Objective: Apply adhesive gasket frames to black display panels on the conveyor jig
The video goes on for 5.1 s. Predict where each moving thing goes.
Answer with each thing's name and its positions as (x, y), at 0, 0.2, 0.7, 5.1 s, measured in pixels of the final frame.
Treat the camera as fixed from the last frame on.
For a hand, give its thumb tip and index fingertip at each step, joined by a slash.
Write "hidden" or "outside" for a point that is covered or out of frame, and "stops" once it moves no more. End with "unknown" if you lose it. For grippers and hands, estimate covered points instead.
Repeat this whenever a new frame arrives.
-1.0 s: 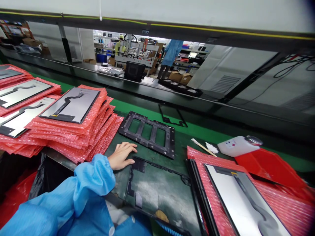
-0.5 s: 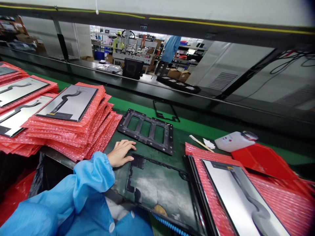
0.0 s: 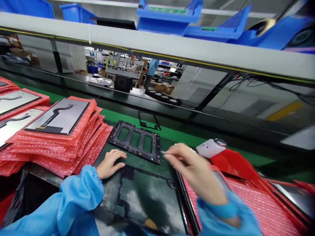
thin black gasket frame: (148, 200) (138, 187) (136, 185) hidden
left hand: (124, 163)/(127, 158) (124, 151)/(127, 150) (131, 144)/(127, 148) (128, 169)/(132, 154)
right hand: (161, 153)/(160, 156) (141, 154)/(141, 155) (140, 153)/(139, 153) unknown

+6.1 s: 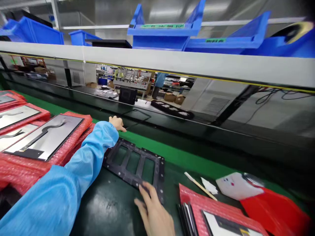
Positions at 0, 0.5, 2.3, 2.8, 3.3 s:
thin black gasket frame: (132, 119) (138, 141) (127, 171) stops
black slotted jig: (136, 167) (131, 175) (127, 171) stops
left hand: (127, 126)/(124, 124) (112, 164)/(114, 152) (106, 221)/(120, 208) (22, 165)/(31, 164) (26, 141)/(28, 139)
right hand: (141, 198)/(137, 186) (140, 199)/(130, 187) (184, 171)/(186, 170) unknown

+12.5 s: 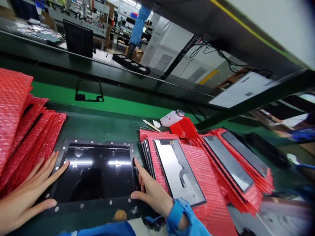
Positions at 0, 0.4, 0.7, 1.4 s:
left hand: (56, 193)/(66, 165) (64, 188)/(69, 164) (63, 195)/(63, 166) (68, 210)/(58, 165)
right hand: (135, 193)/(136, 158) (129, 186)/(133, 158) (137, 163)/(132, 152) (110, 150)/(101, 140)

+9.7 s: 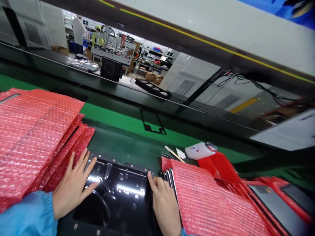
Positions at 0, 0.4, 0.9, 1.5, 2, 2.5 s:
black slotted jig: (114, 199) (116, 193) (116, 200) (117, 187) (119, 178) (119, 181)
display panel with black front and silver back: (114, 199) (116, 193) (116, 199) (118, 188) (119, 179) (119, 181)
right hand: (157, 187)/(148, 171) (154, 186)/(144, 169) (162, 213)/(150, 200) (149, 177)/(150, 168) stops

